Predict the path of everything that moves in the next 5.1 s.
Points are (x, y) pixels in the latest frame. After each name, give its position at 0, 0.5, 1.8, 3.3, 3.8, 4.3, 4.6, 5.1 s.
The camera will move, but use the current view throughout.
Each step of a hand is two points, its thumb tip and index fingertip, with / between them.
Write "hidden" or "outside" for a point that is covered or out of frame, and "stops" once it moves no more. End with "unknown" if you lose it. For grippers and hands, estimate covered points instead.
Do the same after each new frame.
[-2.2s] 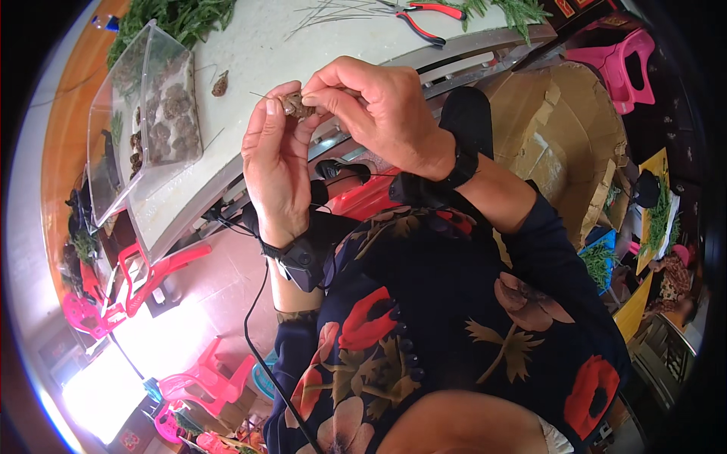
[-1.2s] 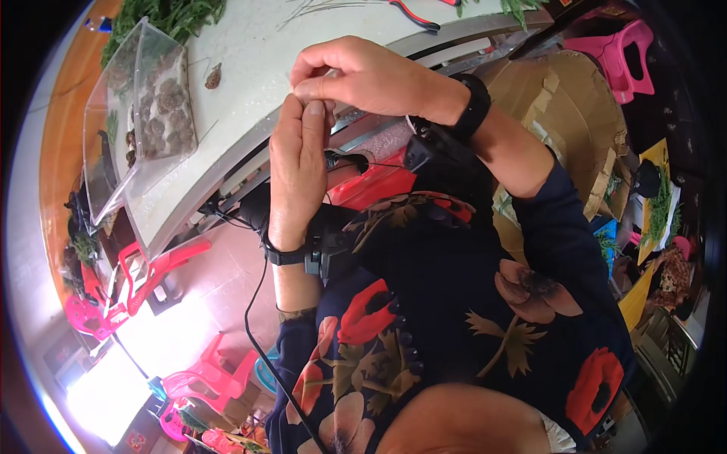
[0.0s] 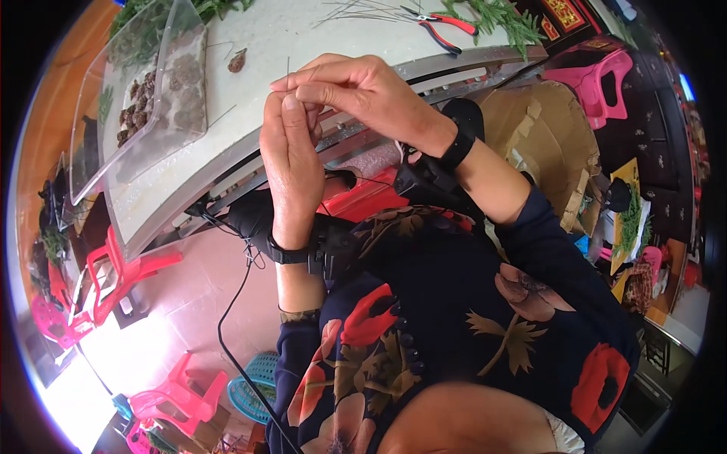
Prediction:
small brown pine cone with wire: hidden hidden (360, 85) (365, 83) (373, 95) (370, 74) (363, 70) (383, 79)
left hand: (288, 94)/(311, 104) (302, 109)/(295, 111) (356, 69)/(372, 79) (366, 68)/(377, 82) (373, 80)/(387, 92) (384, 77)/(379, 84) (368, 72)/(368, 79) (381, 77)/(393, 88)
right hand: (304, 93)/(284, 88) (293, 97)/(291, 95) (375, 53)/(374, 54) (401, 61)/(391, 53) (402, 75)/(392, 69) (389, 66)/(387, 57) (411, 42)/(399, 30) (407, 66)/(398, 57)

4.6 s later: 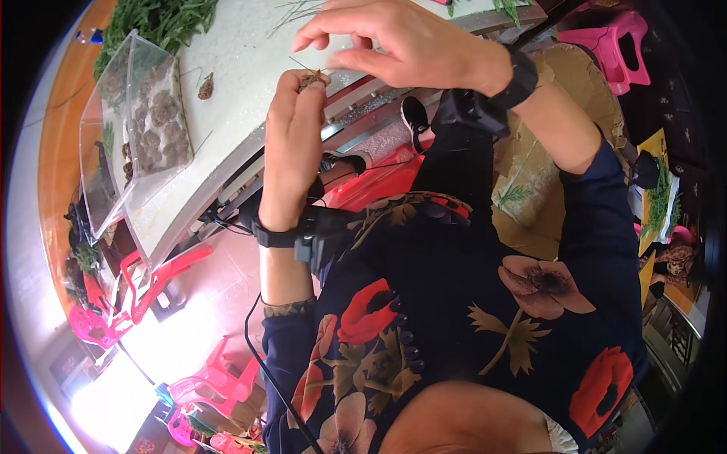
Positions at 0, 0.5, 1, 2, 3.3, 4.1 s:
small brown pine cone with wire: (309, 82) (322, 92) (306, 76) (337, 61) (316, 46) (359, 48)
left hand: (312, 84)/(319, 88) (316, 92)/(337, 97) (310, 74)/(309, 77) outside (270, 47)/(269, 38) (257, 74)/(245, 65)
right hand: (333, 48)/(319, 37) (344, 71)/(331, 65) (328, 63)/(323, 63) (338, 46)/(332, 54) (311, 20)/(303, 34) (353, 21)/(337, 32)

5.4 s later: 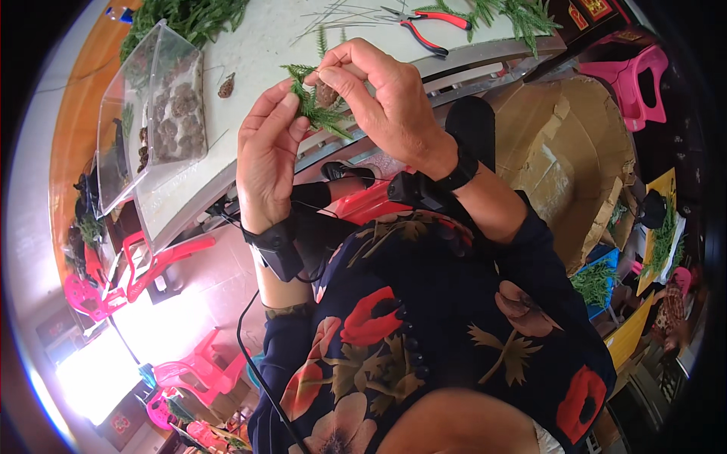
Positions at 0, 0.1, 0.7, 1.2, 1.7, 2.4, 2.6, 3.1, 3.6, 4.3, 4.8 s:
small brown pine cone with wire: (326, 93) (330, 95) hidden hidden hidden (344, 105) (354, 108) (361, 126) (344, 127) (338, 146) (332, 161)
green artificial fir sprig: (316, 104) (317, 102) (315, 80) (316, 86) (318, 94) (324, 96) (323, 90) (331, 128) (335, 103) (351, 123) (356, 147)
left hand: (277, 97)/(287, 83) (283, 98)/(293, 84) (275, 90)/(287, 83) (279, 93)/(285, 82) (295, 100)/(304, 91) (305, 106)/(316, 101) (327, 107)/(327, 103) (348, 122)/(336, 118) (334, 122)/(327, 114) (323, 122)/(329, 115) (321, 124)/(338, 120)
right hand: (329, 74)/(328, 71) (329, 75)/(330, 70) (336, 92)/(344, 87) (340, 99)/(349, 96) (338, 95)/(348, 90) (343, 110)/(341, 92) (347, 112)/(348, 90) (347, 104)/(334, 102) (354, 100)/(346, 101) (361, 85)/(348, 77) (339, 108)/(334, 106)

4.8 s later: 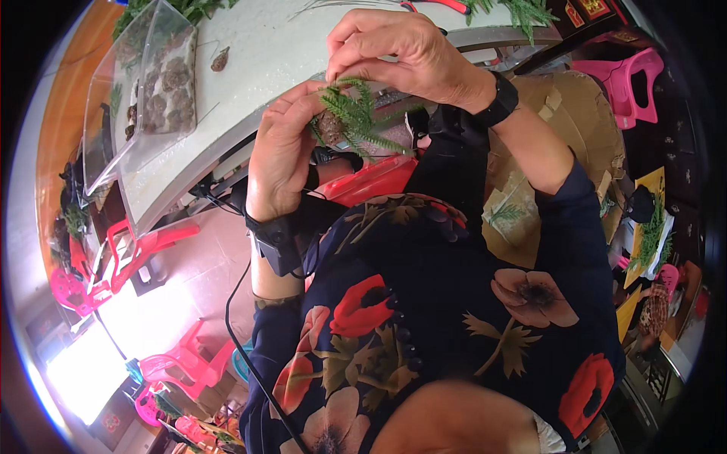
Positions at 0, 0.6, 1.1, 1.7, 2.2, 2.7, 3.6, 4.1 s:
small brown pine cone with wire: (329, 128) (343, 123) (336, 131) (331, 131) (325, 130) (318, 129) (299, 110) (300, 101)
green artificial fir sprig: (356, 115) (356, 102) (360, 121) (351, 115) (355, 100) (345, 114) (329, 91) (314, 78)
left hand: (320, 90)/(338, 87) (339, 95)/(343, 95) (338, 99)/(347, 101) (329, 102)/(336, 103) (337, 90)/(330, 89) (327, 93)/(336, 97) (292, 73)/(299, 72) (285, 73)/(289, 71)
right hand: (344, 68)/(338, 67) (356, 76)/(354, 70) (354, 80)/(346, 74) (345, 68)/(327, 57) (362, 76)/(355, 71) (343, 73)/(330, 65) (435, 11)/outside (424, 28)/outside

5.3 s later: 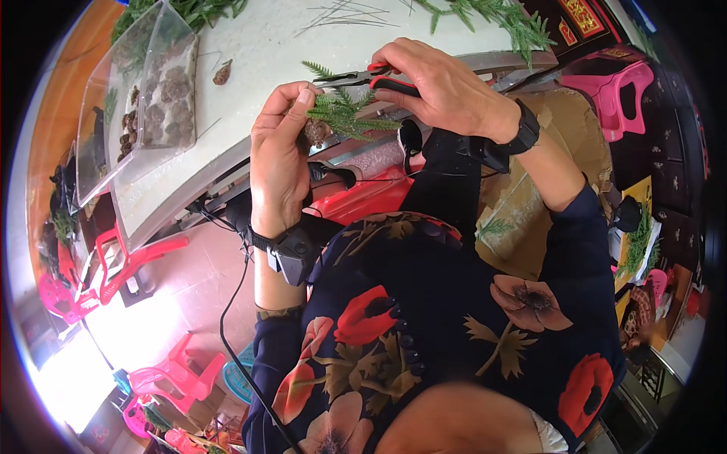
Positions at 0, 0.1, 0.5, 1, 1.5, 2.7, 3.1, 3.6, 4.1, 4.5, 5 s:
small brown pine cone with wire: (316, 132) (316, 133) (315, 140) (321, 152) (316, 136) hidden hidden hidden hidden hidden hidden
green artificial fir sprig: (341, 112) (340, 115) (344, 120) (355, 135) (344, 120) (334, 113) (334, 114) (338, 118) (331, 113) (331, 111) (333, 117)
red and black needle-nose pliers: (375, 78) (374, 79) (373, 79) (378, 83) (384, 82) (370, 98) (369, 102) (368, 101) (374, 75) (372, 98) (370, 101)
left hand: (301, 90)/(314, 89) (303, 90)/(318, 89) (303, 93)/(318, 93) (317, 104)/(329, 104) (323, 99)/(326, 98) (317, 97)/(316, 90) (318, 104)/(317, 93) (316, 111)/(319, 105) (315, 105)/(312, 97) (321, 110)/(315, 97) (323, 113)/(296, 86)
right hand: (384, 93)/(381, 64) (382, 92)/(378, 63) (382, 93)/(376, 64) (389, 92)/(381, 67) (386, 103)/(396, 89) (371, 121)/(368, 107) (368, 126)/(372, 117) (378, 115)/(389, 99) (393, 89)/(398, 69) (389, 121)/(384, 102) (386, 121)/(388, 101)

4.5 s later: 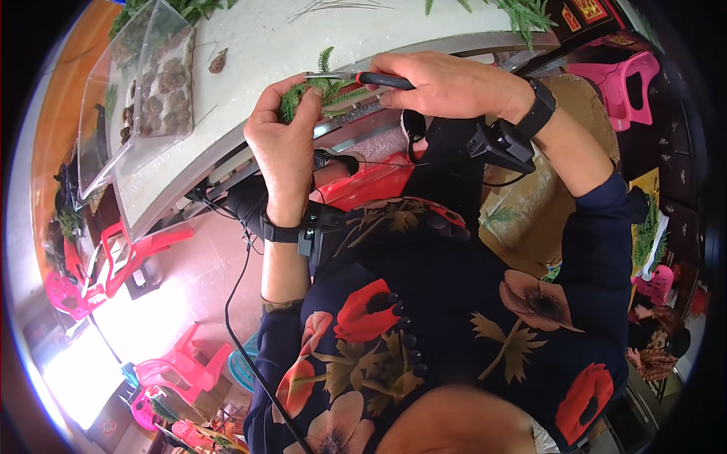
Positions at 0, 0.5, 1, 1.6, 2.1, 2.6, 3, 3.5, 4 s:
green artificial fir sprig: (324, 92) (327, 98) (314, 86) (337, 24) hidden hidden hidden hidden hidden
red and black needle-nose pliers: (366, 77) (363, 80) (358, 76) (400, 23) hidden outside (421, 2) outside outside
left hand: (314, 90)/(308, 79) (316, 94)/(289, 69) (314, 89)/(273, 62) (287, 79)/(272, 70) (280, 73)/(266, 67) (278, 76)/(266, 71) (276, 70)/(266, 64) (220, 64)/(214, 55) (240, 64)/(235, 60)
right hand: (383, 99)/(379, 81) (380, 100)/(383, 80) (376, 97)/(384, 80) (409, 39)/(421, 33) unknown

